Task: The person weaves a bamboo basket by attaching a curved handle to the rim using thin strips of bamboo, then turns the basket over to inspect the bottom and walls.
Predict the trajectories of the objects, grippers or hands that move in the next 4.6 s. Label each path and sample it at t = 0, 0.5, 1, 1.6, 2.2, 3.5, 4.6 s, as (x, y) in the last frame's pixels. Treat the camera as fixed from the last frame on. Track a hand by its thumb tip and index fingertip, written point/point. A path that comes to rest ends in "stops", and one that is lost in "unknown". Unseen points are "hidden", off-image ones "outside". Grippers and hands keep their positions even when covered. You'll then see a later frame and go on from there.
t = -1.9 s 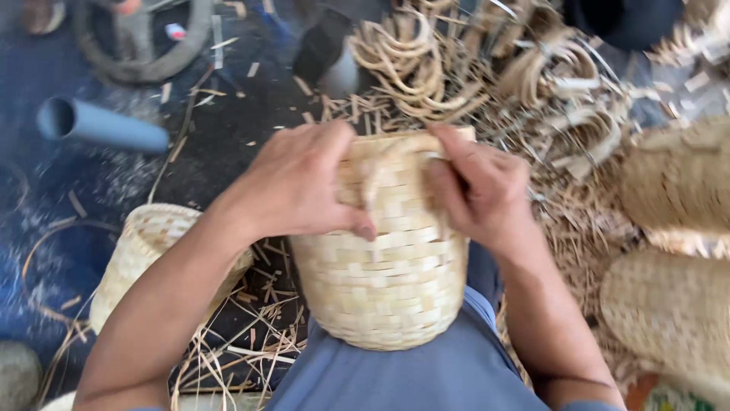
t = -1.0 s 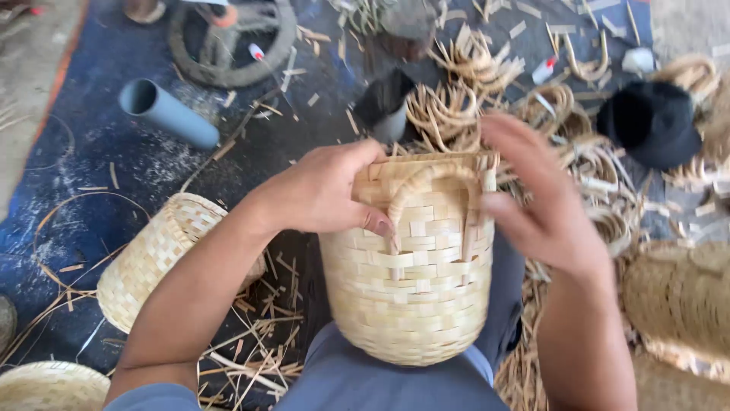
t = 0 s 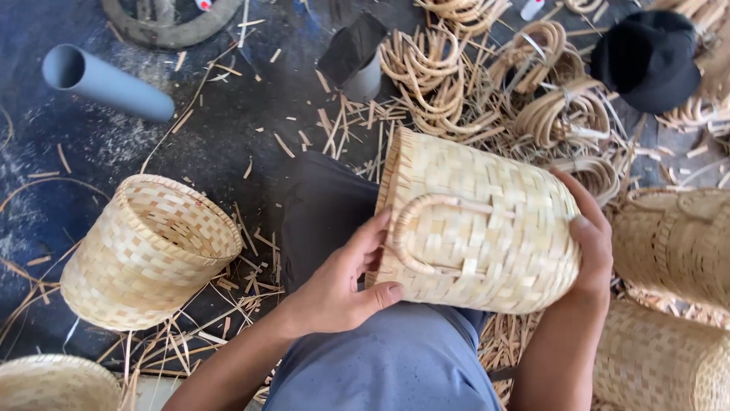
woven bamboo basket: (477, 223) (470, 227) (472, 233) (476, 236) (476, 233) (231, 252) (253, 250)
curved bamboo handle: (401, 228) (383, 235) (384, 231) (387, 240) (385, 245) (120, 212) (128, 207)
curved bamboo handle: hidden hidden hidden hidden hidden (406, 180) (437, 128)
left hand: (402, 286)/(386, 205) (387, 256)/(369, 184) (396, 217)/(394, 183) (398, 227)/(378, 174) (406, 249)/(417, 217) (112, 234)/(120, 219) (129, 231)/(132, 217)
right hand: (572, 218)/(554, 168) (561, 229)/(549, 171) (572, 231)/(556, 176) (571, 236)/(557, 180) (574, 243)/(560, 185) (372, 216)/(367, 199) (443, 155)/(446, 141)

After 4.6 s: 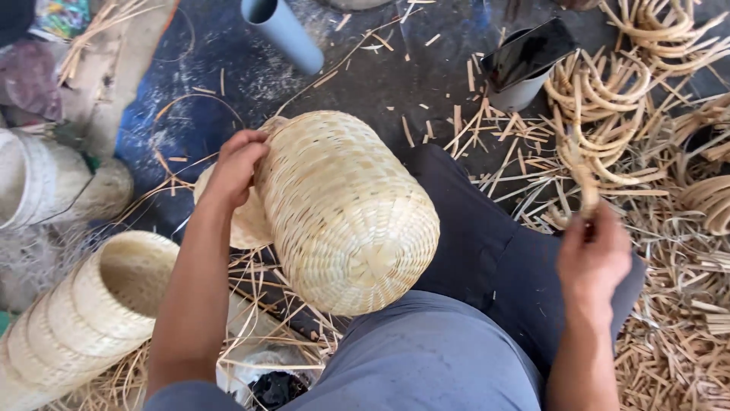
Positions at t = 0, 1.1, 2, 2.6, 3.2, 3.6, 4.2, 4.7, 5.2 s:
woven bamboo basket: (344, 211) (394, 230) (449, 239) (463, 252) (466, 253) (465, 250) (470, 253) (471, 253) (470, 261)
curved bamboo handle: (584, 188) (709, 261) (555, 136) (566, 171) (569, 172) (626, 146) (642, 183) (682, 283) (629, 208)
left hand: (264, 146)/(269, 135) (368, 128)/(360, 127) (475, 161)/(449, 146) (487, 227)/(493, 152) (488, 228)/(492, 152) (493, 228)/(496, 149) (497, 221)/(504, 151) (497, 226)/(502, 155) (500, 240)/(510, 171)
right hand: (579, 218)/(591, 206) (696, 269)/(692, 261) (573, 133)/(558, 120) (567, 177)/(549, 150) (572, 173)/(558, 151) (648, 154)/(646, 121) (663, 183)/(663, 159) (697, 286)/(725, 264) (644, 221)/(653, 196)

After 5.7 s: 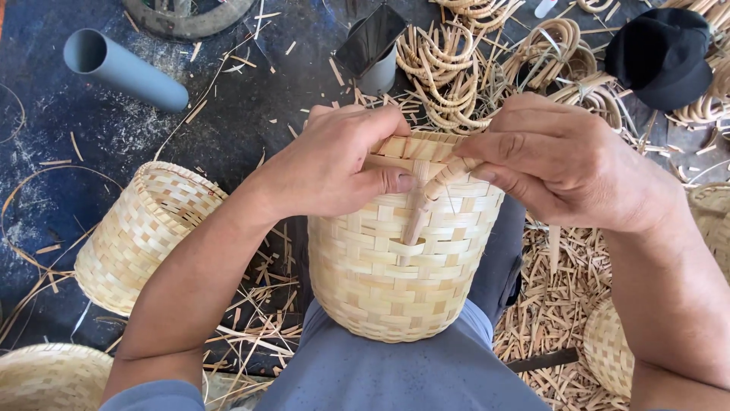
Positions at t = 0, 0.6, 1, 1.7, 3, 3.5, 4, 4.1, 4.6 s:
woven bamboo basket: (401, 237) (399, 237) (414, 235) (416, 243) (429, 246) (438, 249) (439, 250) (442, 249) (439, 240)
curved bamboo handle: (468, 163) (444, 131) (461, 128) (461, 131) (463, 139) (473, 160) (482, 152) (480, 155) (484, 163)
left hand: (412, 188)/(403, 144) (426, 160)/(410, 127) (417, 141)/(418, 116) (426, 143)/(425, 138) (427, 132)/(444, 146) (440, 159)/(460, 145) (453, 149)/(471, 140) (452, 154)/(468, 142) (463, 163)/(461, 143)
right hand: (480, 178)/(468, 149) (431, 148)/(428, 115) (509, 239)/(487, 117) (489, 223)/(487, 146) (472, 152)/(496, 133) (480, 161)/(503, 150) (489, 156)/(514, 147) (484, 156)/(513, 147) (494, 175)/(515, 160)

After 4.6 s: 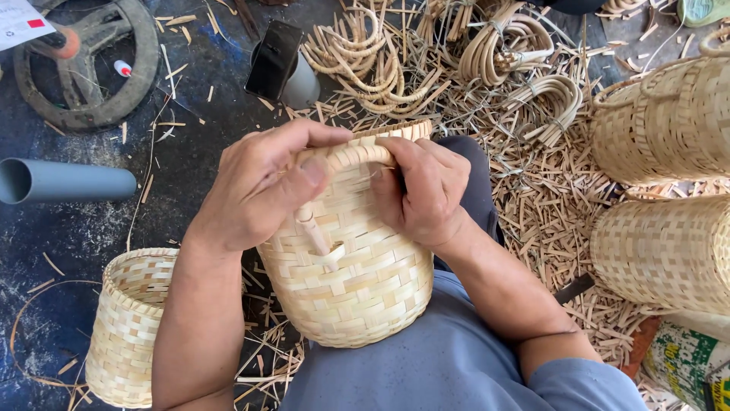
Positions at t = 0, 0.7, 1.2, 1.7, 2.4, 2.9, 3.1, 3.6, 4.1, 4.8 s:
woven bamboo basket: (348, 240) (338, 250) (326, 252) (338, 247) (335, 232) (368, 195) (413, 183) (408, 197) (416, 203) (388, 196)
curved bamboo handle: (359, 154) (341, 144) (337, 171) (332, 156) (316, 164) (266, 153) (323, 218) (331, 245) (331, 247) (317, 241)
left hand: (324, 168)/(339, 141) (323, 151)/(324, 132) (315, 161)/(305, 155) (287, 165)/(290, 164) (302, 179)/(281, 161) (257, 184)/(269, 179) (307, 228)/(339, 227) (317, 194)/(345, 176) (316, 212)/(309, 176) (330, 258)/(313, 211)
right hand: (379, 159)/(386, 140) (337, 161)/(327, 117) (340, 186)/(331, 171) (352, 186)/(352, 155) (332, 173)/(364, 178) (502, 117)/(473, 96) (523, 124)/(466, 112) (480, 131)/(445, 125) (488, 138)/(452, 128) (473, 121)/(431, 121)

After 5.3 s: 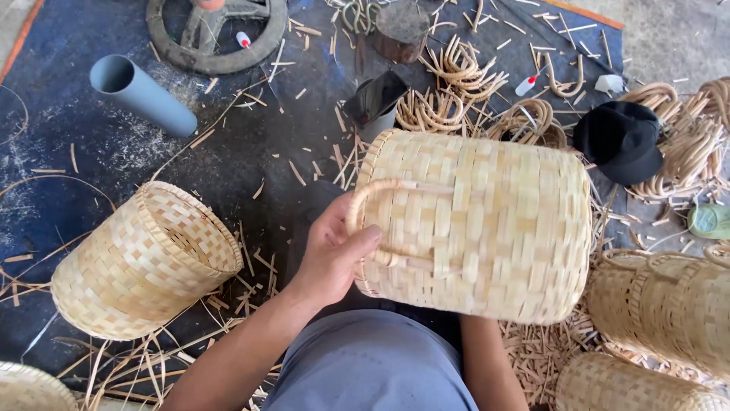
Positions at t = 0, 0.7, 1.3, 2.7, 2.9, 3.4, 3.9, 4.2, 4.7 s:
woven bamboo basket: (470, 225) (439, 223) (480, 253) (482, 255) (483, 255) (482, 258) (483, 257) (486, 261) (480, 252)
curved bamboo handle: hidden (342, 202) (419, 195) (408, 231) (407, 232) (408, 233) (409, 234) (411, 237) (405, 226)
left hand: (376, 233)/(378, 197) (366, 215)/(372, 191) (422, 277)/(432, 262) (421, 301)/(443, 264) (424, 304)/(447, 265) (425, 302)/(445, 263) (426, 306)/(446, 271) (428, 307)/(452, 273) (419, 298)/(444, 265)
right hand: (498, 222)/(459, 210) (502, 219)/(468, 210) (551, 282)/(558, 264) (479, 355)/(479, 306) (482, 355)/(478, 306) stops

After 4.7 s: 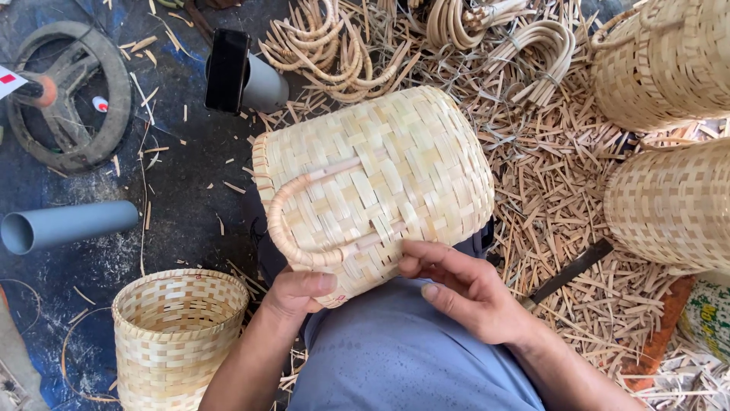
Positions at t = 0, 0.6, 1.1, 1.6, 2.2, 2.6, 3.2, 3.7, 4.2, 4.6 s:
woven bamboo basket: (374, 191) (379, 196) (381, 195) (382, 197) (381, 198) (380, 197) (398, 196) (367, 151) (489, 193) outside
curved bamboo handle: (277, 223) (290, 237) (296, 237) (302, 240) (298, 238) (294, 233) (273, 229) (303, 182) (336, 131) hidden
left hand: (327, 282)/(359, 220) (333, 296)/(374, 230) (343, 288)/(371, 230) (350, 295)/(374, 241) (341, 294)/(374, 237) (342, 285)/(365, 228) (314, 279)/(328, 203) (275, 217)/(288, 190) (356, 211)/(368, 154) (457, 234)/(465, 190)
right hand: (428, 293)/(408, 245) (426, 293)/(406, 235) (416, 315)/(407, 245) (424, 311)/(402, 243) (425, 308)/(410, 243) (420, 307)/(404, 241) (474, 193)/(445, 186) (448, 186)/(423, 170) (558, 241)/(537, 210) outside

